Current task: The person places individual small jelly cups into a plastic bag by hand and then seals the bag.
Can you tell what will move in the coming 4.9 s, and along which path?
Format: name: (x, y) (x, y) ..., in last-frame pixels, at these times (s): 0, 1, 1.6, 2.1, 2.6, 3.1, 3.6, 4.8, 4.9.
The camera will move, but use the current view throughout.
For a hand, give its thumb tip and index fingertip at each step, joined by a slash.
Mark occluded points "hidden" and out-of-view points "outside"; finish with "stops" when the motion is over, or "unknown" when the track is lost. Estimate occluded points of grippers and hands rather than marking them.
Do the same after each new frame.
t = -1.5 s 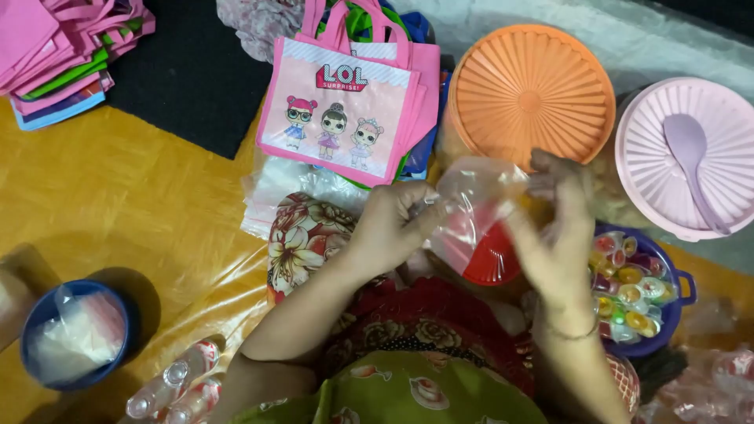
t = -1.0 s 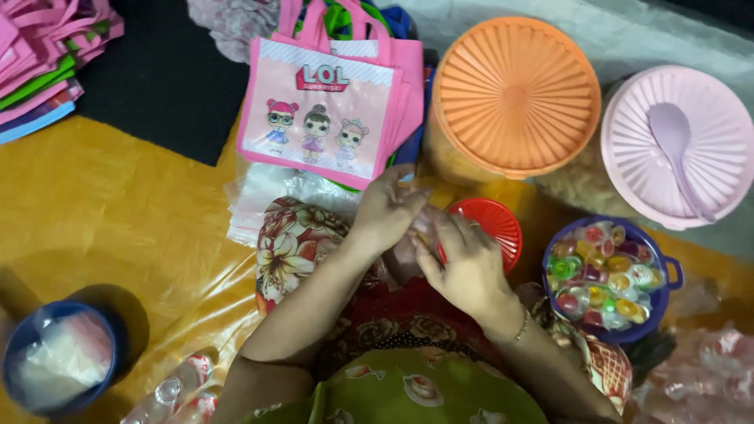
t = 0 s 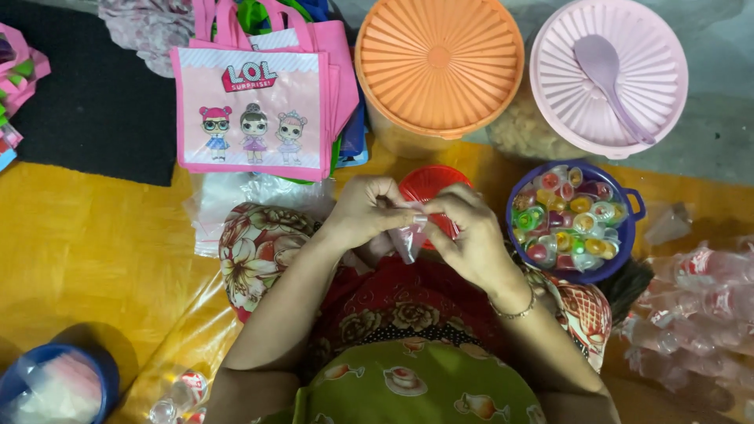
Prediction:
small clear plastic bag: (409, 233) (425, 226) (430, 226) (434, 235) (434, 231) (444, 232) (455, 243) (478, 203) (478, 204)
left hand: (419, 220)/(410, 209) (438, 214)/(421, 208) (433, 218)/(416, 213) (437, 229)/(421, 227) (442, 224)/(425, 215) (451, 221)/(435, 214) (462, 246)/(455, 224) (486, 224)/(475, 191) (485, 223)/(471, 190)
right hand: (422, 224)/(421, 209) (448, 201)/(450, 201) (458, 203)/(454, 197) (472, 202)/(464, 209) (458, 223)/(466, 207) (466, 231)/(476, 222) (482, 249)/(472, 220) (617, 123)/(614, 95) (615, 117)/(614, 93)

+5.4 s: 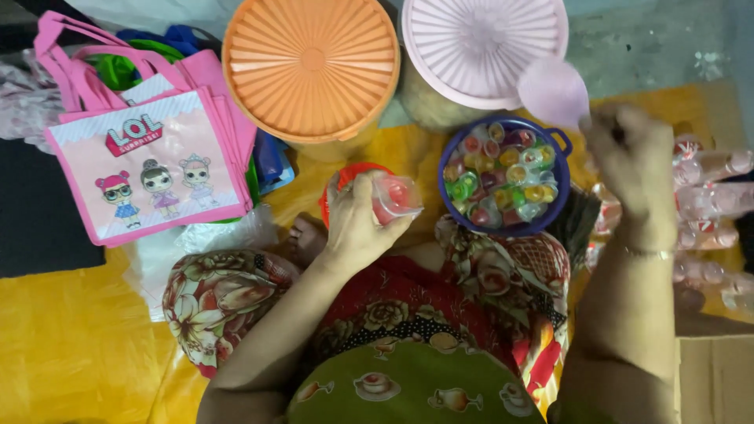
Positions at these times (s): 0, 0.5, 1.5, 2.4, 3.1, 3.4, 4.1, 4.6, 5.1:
small clear plastic bag: (396, 198) (435, 218) (466, 212) (473, 217) (480, 216) (483, 215) (476, 217) (486, 215) (488, 216)
lilac plastic rice spoon: (571, 108) (557, 181) (565, 182) (563, 192) (563, 206) (567, 207) (550, 218) stops
left hand: (412, 218)/(383, 180) (448, 241)/(425, 201) (469, 232)/(454, 198) (473, 235)/(458, 206) (479, 233)/(464, 204) (483, 236)/(471, 206) (475, 235)/(462, 206) (483, 235)/(474, 208) (486, 234)/(475, 209)
right hand: (585, 121)/(587, 125) (574, 192)/(565, 194) (540, 164)/(568, 177) (537, 187)/(565, 196) (554, 193)/(565, 205) (552, 193)/(581, 198) (519, 204)/(538, 201) (537, 206)/(550, 204) (523, 207)/(545, 209)

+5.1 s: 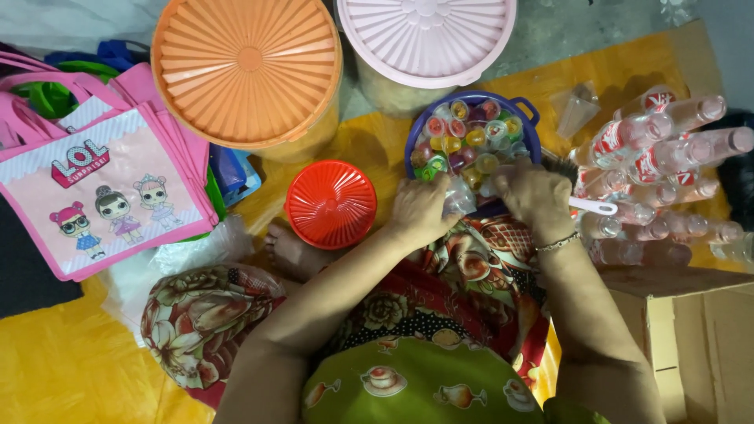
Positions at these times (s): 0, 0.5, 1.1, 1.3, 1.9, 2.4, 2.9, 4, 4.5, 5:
small clear plastic bag: (458, 197) (458, 196) (466, 194) (467, 194) (461, 210) (459, 193) (444, 203) (436, 204) (436, 218) (435, 215)
lilac plastic rice spoon: (530, 192) (523, 193) (512, 184) (511, 179) (513, 170) (589, 144) (559, 167) (540, 163) (538, 163) (542, 173)
small jelly cup with white and red lid: (491, 185) (502, 179) (484, 199) (476, 207) (448, 237) (429, 225) (417, 228) (406, 225) (405, 236) (405, 229)
left hand: (459, 216)/(445, 192) (458, 217)/(445, 191) (480, 208)/(461, 177) (483, 215)/(466, 181) (491, 221)/(477, 176) (456, 208)/(453, 195) (441, 215)/(444, 194) (433, 203)/(439, 204) (440, 213)/(441, 218) (440, 200)/(438, 204)
right hand: (495, 183)/(518, 182) (487, 180)/(507, 174) (478, 198)/(518, 175) (477, 183)/(517, 162) (481, 195)/(484, 175) (542, 174)/(578, 148) (558, 156)/(575, 162) (509, 159)/(537, 166) (505, 170)/(528, 157) (496, 180)/(538, 171)

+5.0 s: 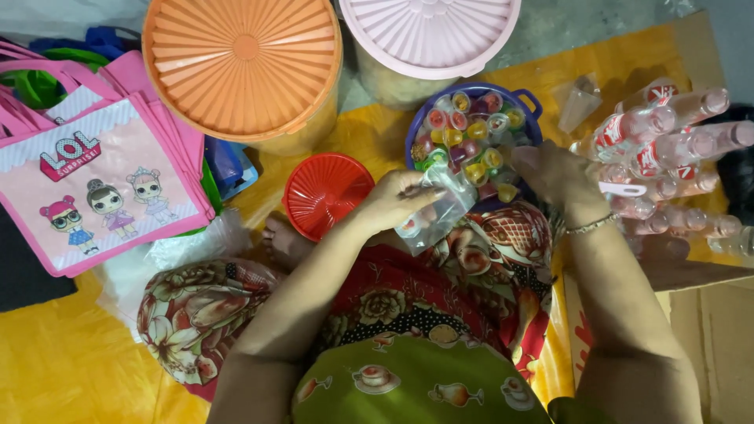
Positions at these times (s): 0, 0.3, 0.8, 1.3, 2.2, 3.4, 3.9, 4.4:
small clear plastic bag: (436, 210) (436, 212) (435, 211) (439, 210) (418, 207) (420, 210) (423, 210) (433, 211)
lilac plastic rice spoon: (544, 167) (535, 175) (543, 178) (523, 176) (507, 144) (507, 186) (505, 190) (520, 179)
left hand: (442, 194)/(439, 198) (442, 197)/(441, 199) (439, 197)/(439, 197) (440, 204)/(445, 198) (433, 207)/(431, 191) (437, 205)/(435, 190) (438, 209)/(436, 192) (441, 219)/(438, 197)
right hand: (498, 173)/(540, 165) (493, 197)/(536, 173) (496, 181)/(525, 163) (499, 163)/(517, 179) (520, 139)/(510, 137) (487, 197)/(500, 183) (475, 206)/(496, 182) (475, 182)/(504, 169)

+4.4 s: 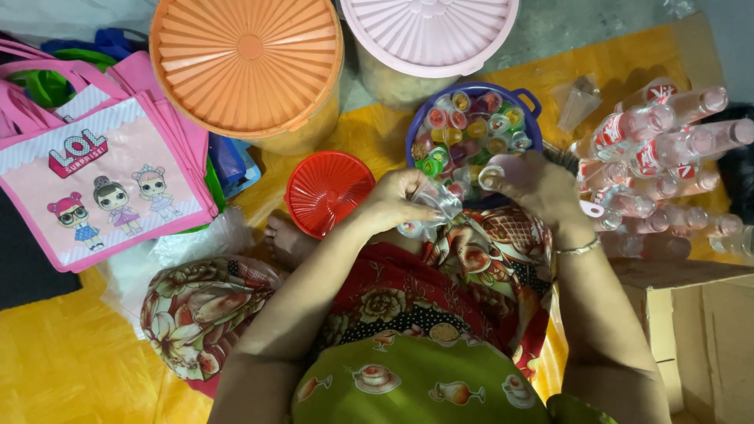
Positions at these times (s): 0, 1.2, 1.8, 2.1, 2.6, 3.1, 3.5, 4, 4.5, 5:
small clear plastic bag: (432, 208) (454, 209) (459, 197) (460, 191) (464, 179) (461, 186) (456, 162) (433, 137) (429, 142) (437, 154)
lilac plastic rice spoon: (518, 177) (474, 167) (473, 149) (480, 145) (490, 133) (503, 123) (524, 126) (485, 172) (490, 173) (495, 174)
small jelly cup with white and red lid: (409, 227) hidden hidden hidden hidden hidden hidden hidden (464, 160) (469, 162)
small yellow jelly cup: (491, 178) (478, 191) (471, 172) (462, 172) (450, 173) (447, 196) (440, 176) stops
left hand: (440, 216)/(437, 195) (472, 218)/(475, 183) (486, 182)/(486, 161) (476, 187)/(465, 166) (466, 184)/(461, 164) (458, 218)/(464, 164) (460, 184)/(453, 165) (455, 147)/(439, 135) (461, 154)/(451, 146) (478, 183)/(461, 153)
right hand: (474, 180)/(503, 168) (476, 211)/(480, 150) (475, 189)/(479, 123) (476, 173)/(488, 118) (469, 168)/(487, 106) (477, 164)/(490, 113) (505, 137)/(516, 115) (452, 181)/(475, 159) (455, 177)/(479, 153) (472, 177)/(487, 153)

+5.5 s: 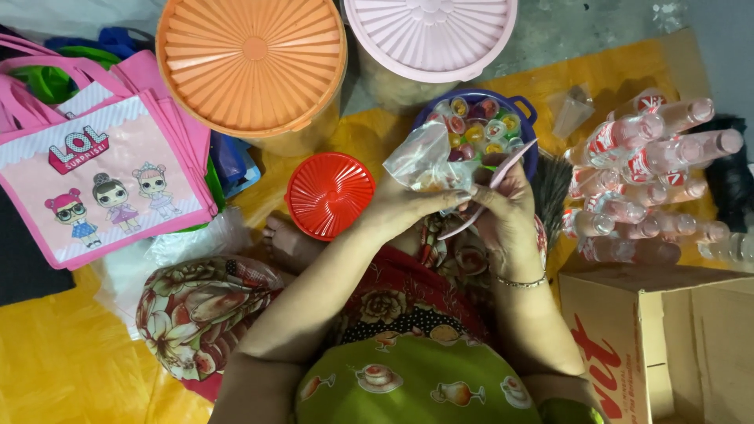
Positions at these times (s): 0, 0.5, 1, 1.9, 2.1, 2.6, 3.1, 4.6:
small clear plastic bag: (429, 163) (436, 164) (442, 160) (451, 170) (463, 186) (457, 187) (432, 201) (408, 219)
lilac plastic rice spoon: (496, 181) (503, 187) (500, 181) (501, 184) (481, 203) (490, 206) (493, 191) (466, 192)
small jelly cup with white and red lid: (457, 179) (437, 193) hidden hidden hidden hidden hidden hidden
small yellow jelly cup: (432, 187) (437, 183) (441, 179) hidden hidden hidden hidden (379, 215)
left hand: (478, 209)/(464, 165) (443, 177)/(442, 166) (440, 174)/(451, 151) (448, 183)/(445, 171) (440, 194)/(449, 178) (449, 195)/(451, 172) (423, 212)/(419, 191) (399, 232)/(397, 217)
right hand: (466, 188)/(486, 162) (452, 195)/(489, 168) (462, 185)/(493, 169) (458, 189)/(493, 174) (436, 211)/(471, 184) (457, 214)/(490, 194) (447, 205)/(476, 179) (431, 206)/(457, 181)

